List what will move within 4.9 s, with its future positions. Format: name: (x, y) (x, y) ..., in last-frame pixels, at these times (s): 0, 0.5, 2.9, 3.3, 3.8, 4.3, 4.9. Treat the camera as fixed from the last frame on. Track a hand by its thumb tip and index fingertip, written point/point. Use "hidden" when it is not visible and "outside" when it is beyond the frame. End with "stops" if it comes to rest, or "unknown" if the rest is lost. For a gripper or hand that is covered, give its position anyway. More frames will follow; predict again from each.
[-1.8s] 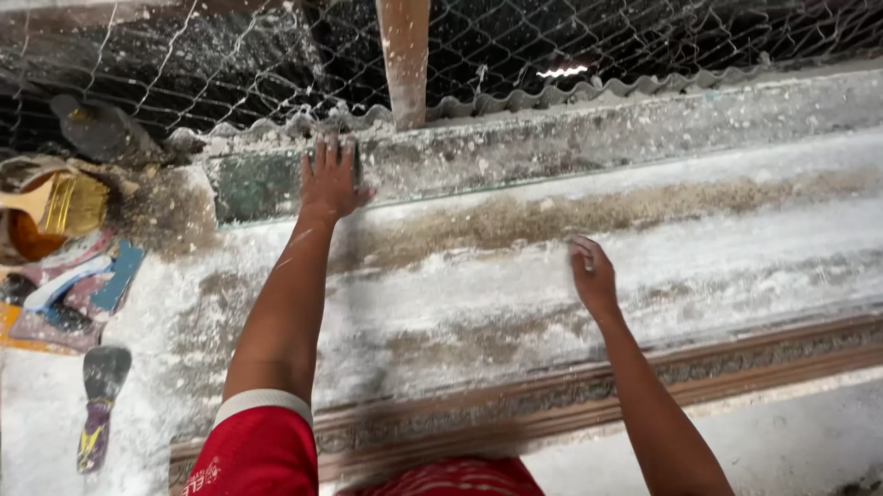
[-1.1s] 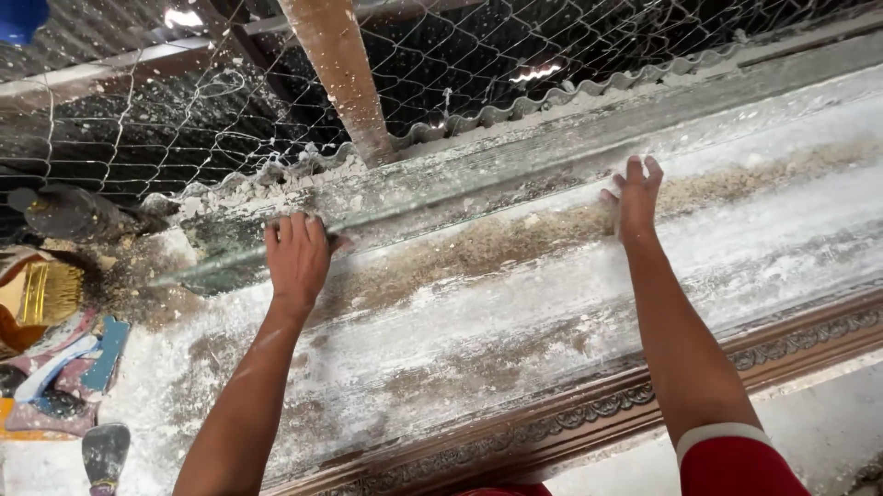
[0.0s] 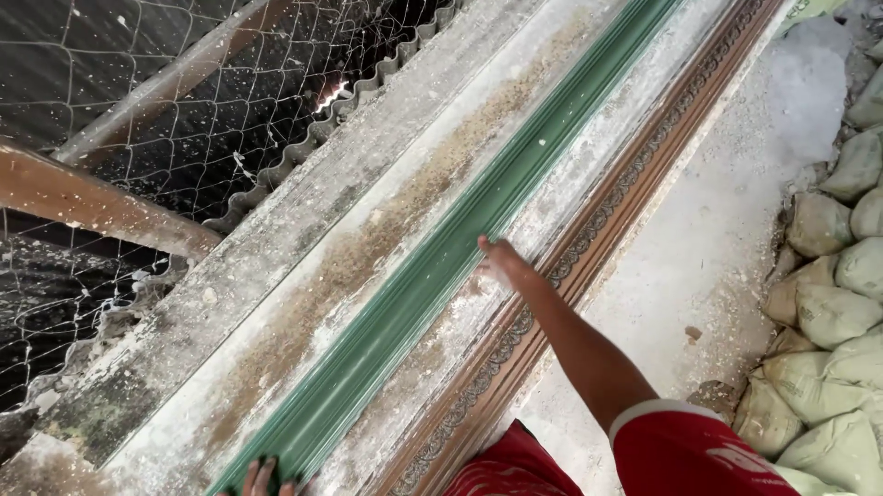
long green cornice mold: (462, 237) (459, 241) (412, 302) (398, 317) stops
left hand: (294, 471)/(284, 471) (336, 453)/(304, 423) outside outside outside outside outside
right hand: (477, 236)/(495, 241) (503, 209)/(502, 237) (501, 176)/(502, 175) outside outside outside outside

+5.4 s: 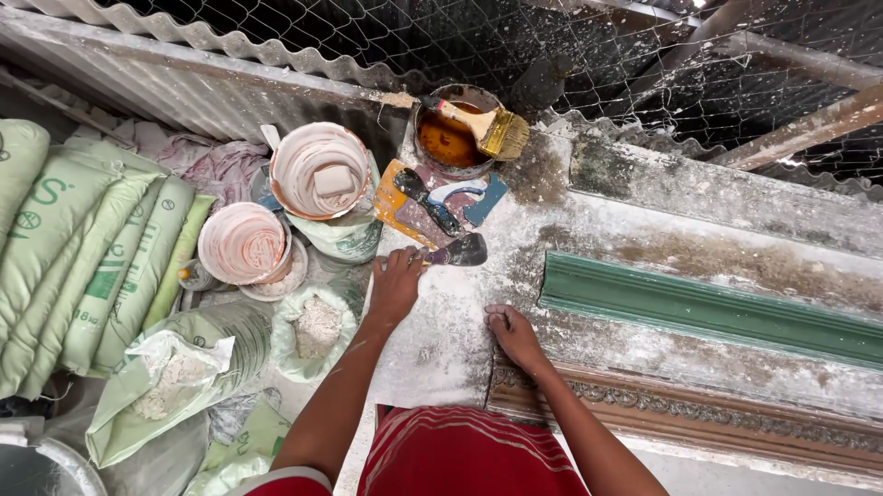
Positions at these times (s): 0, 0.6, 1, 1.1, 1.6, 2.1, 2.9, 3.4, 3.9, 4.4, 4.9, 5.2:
orange plastic bucket with plaster residue: (322, 172) (322, 172) (322, 172) (322, 172) (314, 192) (293, 323) (377, 397) (395, 387) stops
small white plastic scoop cup: (333, 182) (333, 182) (333, 182) (333, 182) (333, 182) (333, 182) (405, 313) (416, 303) (403, 282) (405, 294) (417, 281) (400, 286)
left hand: (423, 271)/(425, 251) (408, 258)/(391, 240) (321, 255)/(310, 257) (321, 251)/(314, 257) (316, 243)/(310, 240) (317, 396)/(299, 394) (361, 448)/(305, 453) (384, 380)/(339, 366) (348, 367)/(348, 345) (364, 362)/(348, 344) (432, 377)/(361, 348) (400, 376)/(357, 353)
right hand: (492, 317)/(487, 310) (463, 311)/(460, 303) (398, 301)/(383, 285) (403, 307)/(389, 290) (404, 314)/(390, 299) (411, 318)/(397, 304) (403, 368)/(387, 353) (394, 359)/(393, 336) (394, 324)/(378, 319) (386, 349)/(377, 339) (413, 298)/(399, 319) (403, 319)/(393, 305)

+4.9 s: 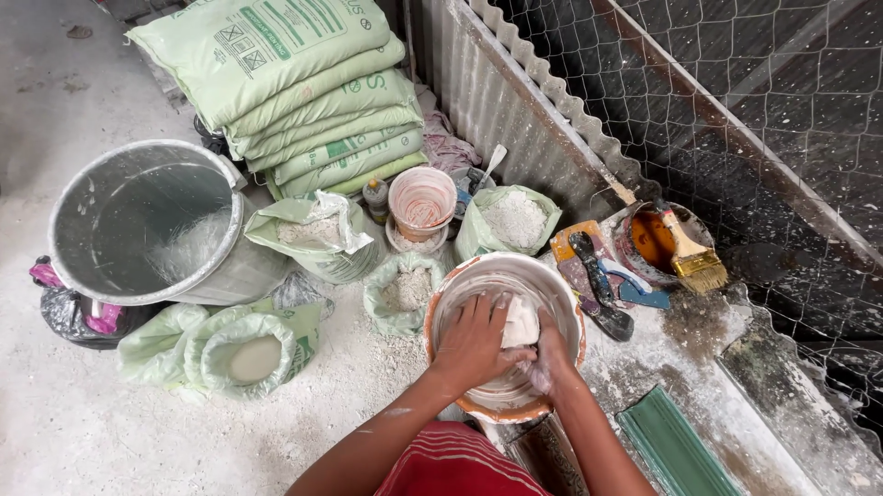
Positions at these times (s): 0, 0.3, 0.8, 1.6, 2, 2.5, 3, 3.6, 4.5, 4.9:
putty knife with purple and yellow handle: (603, 316) (603, 316) (603, 316) (603, 316) (603, 316) (603, 316) (603, 316) (595, 310) (479, 314) (455, 296)
small white plastic scoop cup: (519, 322) (505, 313) (509, 318) (510, 336) (521, 321) (500, 335) (490, 347) (515, 349) (513, 349) (493, 356)
left hand: (533, 355)/(503, 292) (507, 336)/(492, 296) (501, 296)/(498, 285) (499, 294)/(504, 296) (522, 299)/(509, 272) (511, 296)/(495, 284) (504, 311)/(499, 288) (511, 311)/(512, 298) (491, 355)/(491, 323) (454, 323)/(448, 301)
right hand: (544, 307)/(516, 315) (533, 309)/(527, 299) (517, 330)/(530, 293) (552, 303)/(519, 304) (567, 301)/(542, 292) (500, 344)/(512, 308) (548, 331)/(554, 306) (585, 321)/(595, 301) (504, 344)/(505, 315) (491, 381)/(479, 322)

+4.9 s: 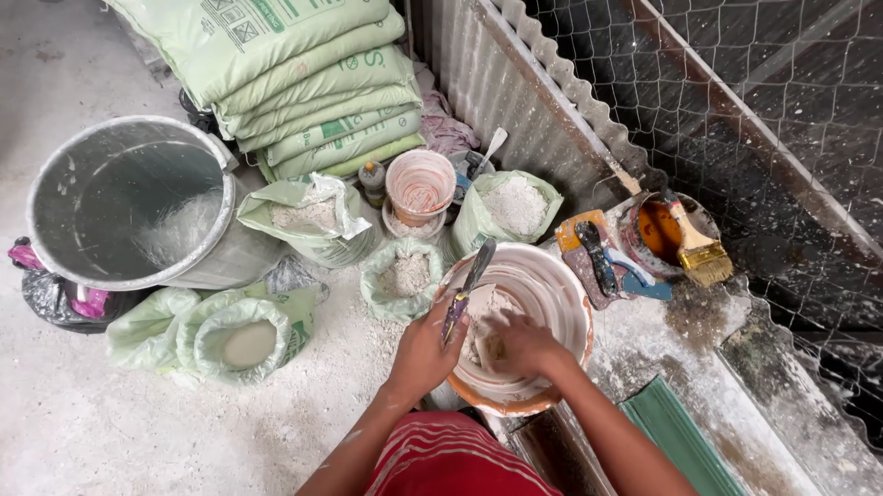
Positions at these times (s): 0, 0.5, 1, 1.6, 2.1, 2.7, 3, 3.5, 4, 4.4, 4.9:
putty knife with purple and yellow handle: (465, 292) (485, 303) (481, 270) (464, 328) (419, 309) (401, 320) (428, 258) (575, 206) (575, 290) (583, 284) hidden
small white plastic scoop cup: (497, 347) (516, 326) (510, 315) (507, 299) (503, 293) (513, 298) (535, 294) (661, 323) (625, 337) (636, 337) (636, 337)
left hand: (465, 320)/(458, 297) (486, 326)/(479, 293) (481, 294)/(472, 268) (463, 356)/(462, 349) (445, 356)/(446, 347) (428, 347)/(433, 332) (438, 302)/(437, 299) (553, 230)/(554, 208) (559, 279)/(566, 275) (532, 249)/(527, 253) (493, 280)/(494, 241)
right hand: (497, 376)/(486, 315) (531, 304)/(513, 308) (508, 340)/(531, 300) (507, 325)/(536, 288) (498, 327)/(528, 289) (507, 325)/(542, 289) (569, 290)/(538, 285) (701, 319)/(672, 314) (656, 326)/(675, 341) (562, 336)/(578, 306) (558, 267)/(558, 245)

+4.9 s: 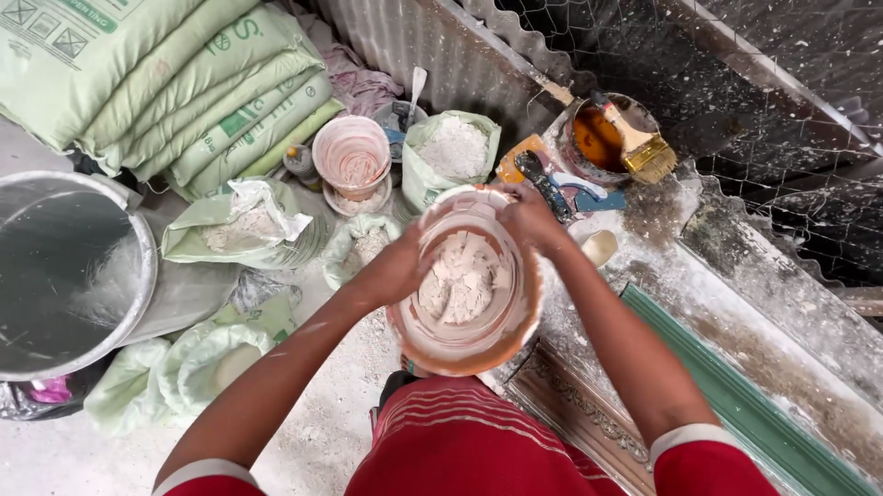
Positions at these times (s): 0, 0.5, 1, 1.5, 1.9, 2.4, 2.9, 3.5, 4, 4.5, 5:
putty knife with purple and yellow handle: (526, 229) (526, 229) (526, 229) (526, 229) (526, 229) (526, 229) (526, 229) (526, 229) (526, 229) (511, 235) (436, 309)
orange plastic bucket with plaster residue: (464, 281) (476, 281) (482, 291) (488, 278) (501, 274) (477, 260) (470, 235) (500, 285) (438, 288) (434, 299) (465, 295)
left hand: (436, 253)/(426, 211) (423, 167)/(430, 173) (474, 270)/(480, 232) (439, 252)/(411, 208) (460, 266)/(451, 240) (400, 273)/(388, 249) (404, 248)/(396, 231) (431, 248)/(429, 226) (347, 260)/(374, 245) (371, 266)/(378, 245) (415, 250)/(433, 246)
right hand: (501, 215)/(496, 191) (538, 294)/(533, 273) (536, 251)/(537, 222) (544, 233)/(551, 203) (533, 265)/(531, 245) (537, 239)/(529, 213) (510, 274)/(514, 259) (491, 273)/(498, 249) (491, 280)/(497, 251) (512, 240)/(520, 229) (460, 306)/(444, 293)

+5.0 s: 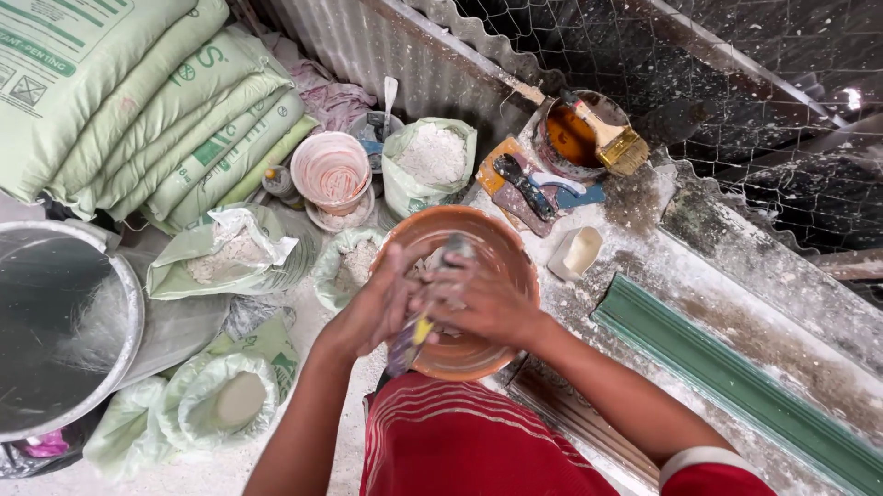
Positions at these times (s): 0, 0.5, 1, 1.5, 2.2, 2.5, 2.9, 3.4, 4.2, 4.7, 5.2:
putty knife with purple and yellow handle: (428, 309) (451, 319) (455, 267) hidden hidden hidden hidden hidden hidden hidden hidden
orange plastic bucket with plaster residue: (455, 292) (446, 291) (440, 279) (444, 281) (442, 283) (432, 272) (426, 270) (424, 278) (422, 275) (421, 262) (428, 260)
left hand: (400, 253)/(418, 247) (458, 300)/(457, 277) (475, 274)/(478, 273) (441, 264)/(429, 249) (443, 257)/(443, 246) (444, 268)/(446, 259) (427, 251)/(421, 248) (426, 252)/(420, 242) (381, 243)/(384, 222) (374, 254)/(370, 250) (421, 308)/(416, 308)
right hand: (452, 304)/(434, 293) (510, 269)/(514, 230) (454, 243)/(427, 216) (449, 236)/(425, 211) (440, 247)/(415, 222) (435, 238)/(415, 209) (424, 238)/(410, 213) (424, 231)/(406, 207) (412, 216)/(405, 199) (405, 197)/(401, 193) (410, 182)/(407, 183)

